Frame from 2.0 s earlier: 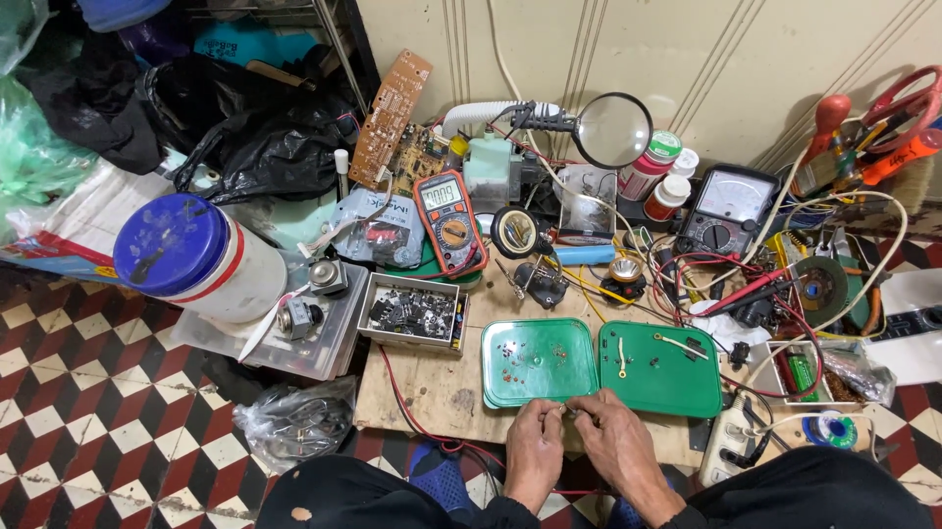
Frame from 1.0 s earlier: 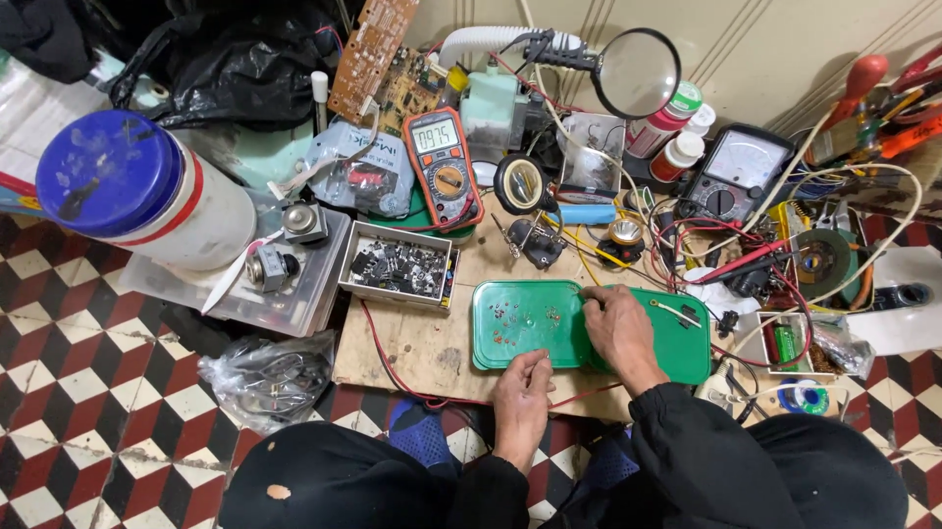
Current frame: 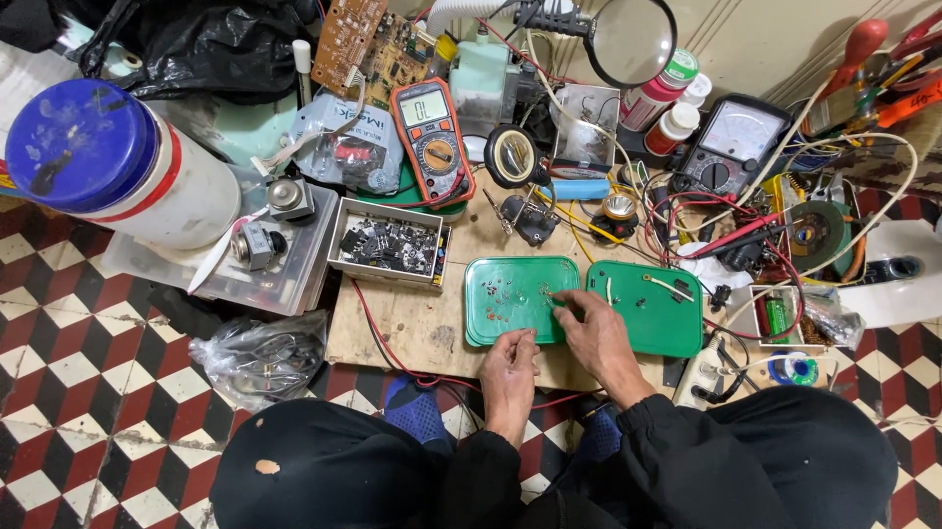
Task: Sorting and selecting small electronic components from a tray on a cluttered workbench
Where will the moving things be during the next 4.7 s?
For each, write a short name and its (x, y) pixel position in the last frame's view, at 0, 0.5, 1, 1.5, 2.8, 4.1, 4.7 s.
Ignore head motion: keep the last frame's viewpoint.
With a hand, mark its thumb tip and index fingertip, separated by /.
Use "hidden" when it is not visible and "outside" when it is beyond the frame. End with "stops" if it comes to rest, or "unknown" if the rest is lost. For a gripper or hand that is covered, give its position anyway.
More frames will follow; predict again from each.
red multimeter test probe: (573, 310) (577, 315) (579, 317) (585, 319) (566, 342) stops
tiny electronic component: hidden hidden hidden (565, 309) (543, 327) stops
right hand: (560, 313)/(557, 299) (563, 317)/(558, 304) (569, 317)/(558, 307) (575, 321)/(567, 306) (556, 339)/(543, 323) stops

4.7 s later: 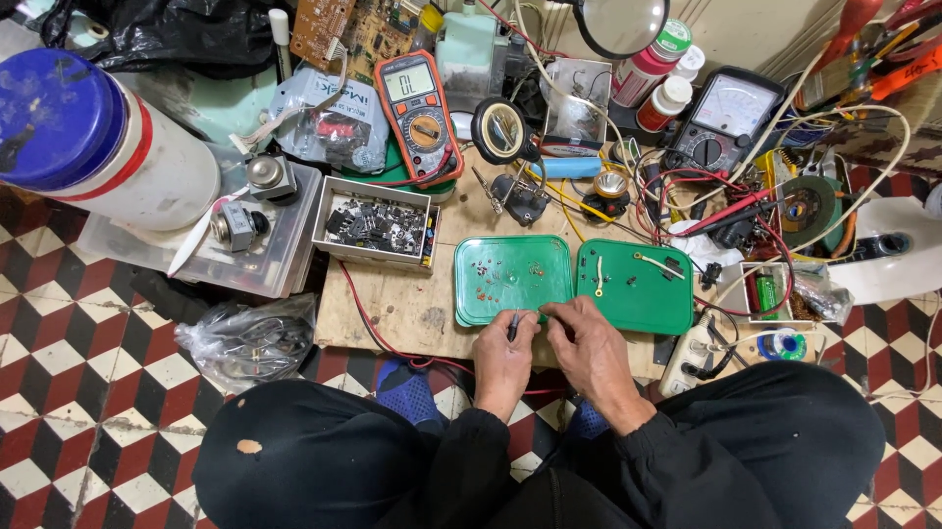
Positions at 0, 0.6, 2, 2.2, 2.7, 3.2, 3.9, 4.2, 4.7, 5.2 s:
black multimeter test probe: (512, 326) (514, 327) (515, 332) (516, 332) (514, 338) stops
left hand: (531, 319)/(536, 321) (525, 319)/(542, 320) (533, 326)/(537, 320) (533, 327)/(537, 321) (529, 334)/(535, 328) stops
right hand: (552, 324)/(539, 312) (561, 321)/(547, 312) (558, 325)/(545, 315) (558, 324)/(546, 316) (557, 332)/(546, 322) (560, 337)/(550, 327) stops

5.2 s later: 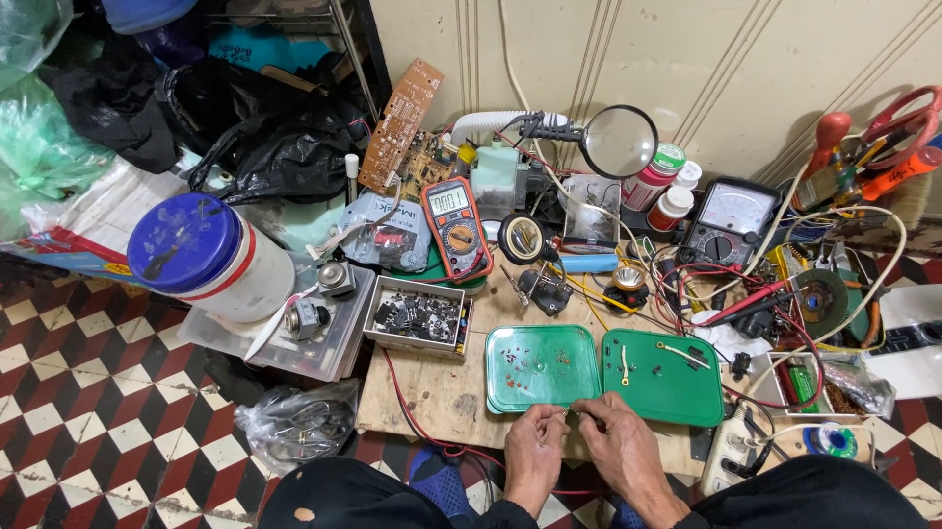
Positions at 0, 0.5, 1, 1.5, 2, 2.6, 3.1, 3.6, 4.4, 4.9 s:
black multimeter test probe: (542, 425) (542, 425) (540, 427) (536, 418) (520, 410) (544, 433) (544, 435) (552, 440) stops
red multimeter test probe: (595, 420) (595, 420) (593, 421) (586, 413) (551, 350) (529, 327) (523, 330) (606, 339) (587, 374) (587, 374)
tiny electronic component: (570, 410) (568, 410) (567, 412) (560, 404) (529, 342) hidden hidden hidden hidden hidden
left hand: (558, 422)/(563, 417) (557, 423)/(563, 418) (555, 425)/(563, 420) (549, 416)/(553, 408) (531, 404)/(531, 388) (555, 430)/(557, 421) (556, 432)/(561, 424) (564, 434)/(569, 429) stops
right hand: (585, 420)/(574, 412) (585, 421)/(574, 412) (584, 422)/(573, 414) (575, 412)/(567, 403) (540, 350)/(532, 345) (521, 331)/(517, 328) (516, 333)/(510, 331) (588, 339)/(580, 336) (575, 378)/(571, 369) (575, 378)/(568, 371)

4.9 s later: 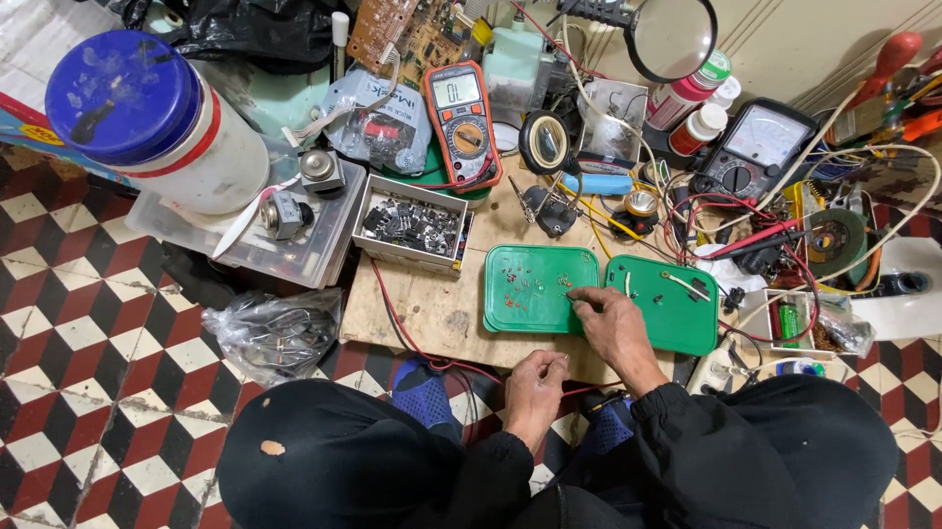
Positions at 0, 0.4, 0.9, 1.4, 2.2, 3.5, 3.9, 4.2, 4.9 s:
black multimeter test probe: (543, 370) (530, 354) (525, 353) (525, 343) (528, 327) stops
red multimeter test probe: (592, 304) (591, 311) (588, 309) (586, 316) (574, 328) (584, 324) stops
left hand: (561, 365)/(565, 363) (546, 346)/(551, 338) (544, 344)/(546, 335) (542, 335)/(543, 326) (544, 326)/(546, 313) stops
right hand: (580, 307)/(571, 299) (581, 315)/(569, 305) (577, 314)/(567, 297) (578, 318)/(565, 306) (566, 329)/(550, 313) (574, 325)/(561, 306) (570, 327)/(558, 315) stops

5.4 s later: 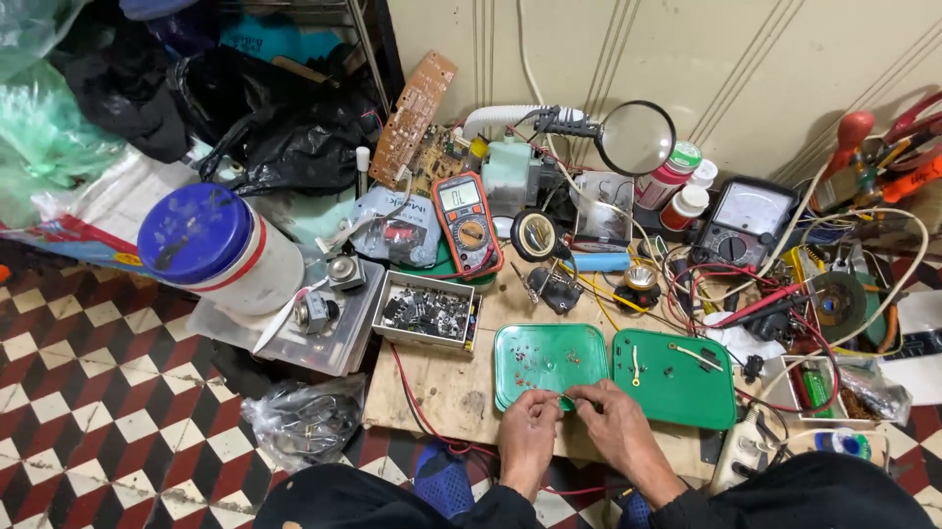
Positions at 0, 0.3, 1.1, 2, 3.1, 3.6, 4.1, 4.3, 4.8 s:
red multimeter test probe: (592, 403) (592, 406) (590, 407) (589, 409) (615, 347) (603, 363) (602, 366) (597, 363) (595, 367)
tiny electronic component: (564, 397) (565, 398) (563, 401) (564, 403) (599, 339) hidden hidden hidden hidden
right hand: (580, 405)/(569, 399) (580, 406)/(569, 400) (582, 409)/(570, 407) (582, 411)/(571, 409) (610, 348)/(601, 345) (592, 364)/(588, 359) (589, 367)/(583, 361) (583, 367)/(578, 355) (584, 372)/(574, 362)

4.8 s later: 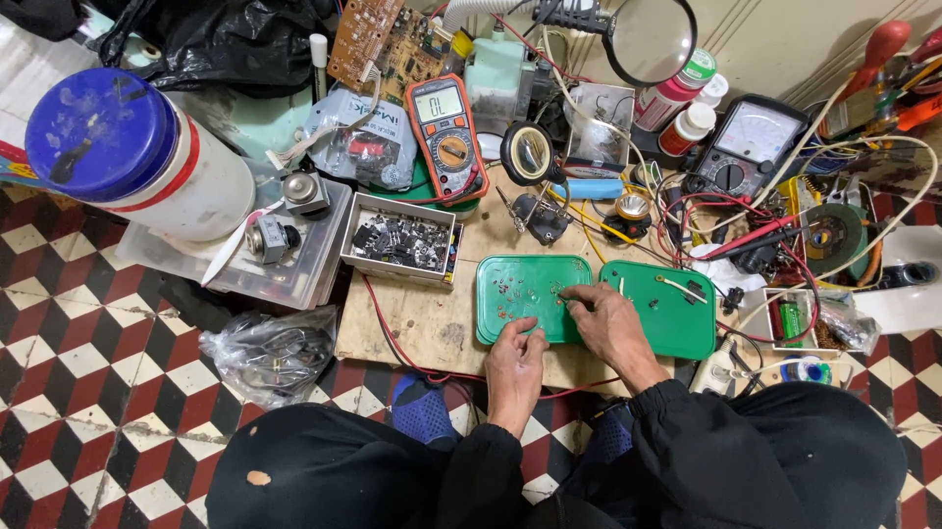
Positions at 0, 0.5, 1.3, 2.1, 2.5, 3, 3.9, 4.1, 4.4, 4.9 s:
red multimeter test probe: (584, 303) (589, 297) (589, 301) (586, 301) (590, 318) (588, 331) stops
tiny electronic component: hidden hidden hidden (565, 293) (570, 306) (566, 322) (561, 327) stops
left hand: (538, 336)/(538, 322) (537, 336)/(537, 322) (536, 338)/(535, 323) (537, 338)/(536, 324) (545, 338)/(545, 323) (559, 340)/(555, 326) (556, 338)/(556, 330) stops
right hand: (573, 307)/(562, 297) (576, 301)/(571, 285) (577, 303)/(569, 294) (576, 303)/(567, 292) (582, 319)/(570, 307) (581, 330)/(567, 318) (575, 333)/(562, 322) (576, 334)/(564, 325) stops

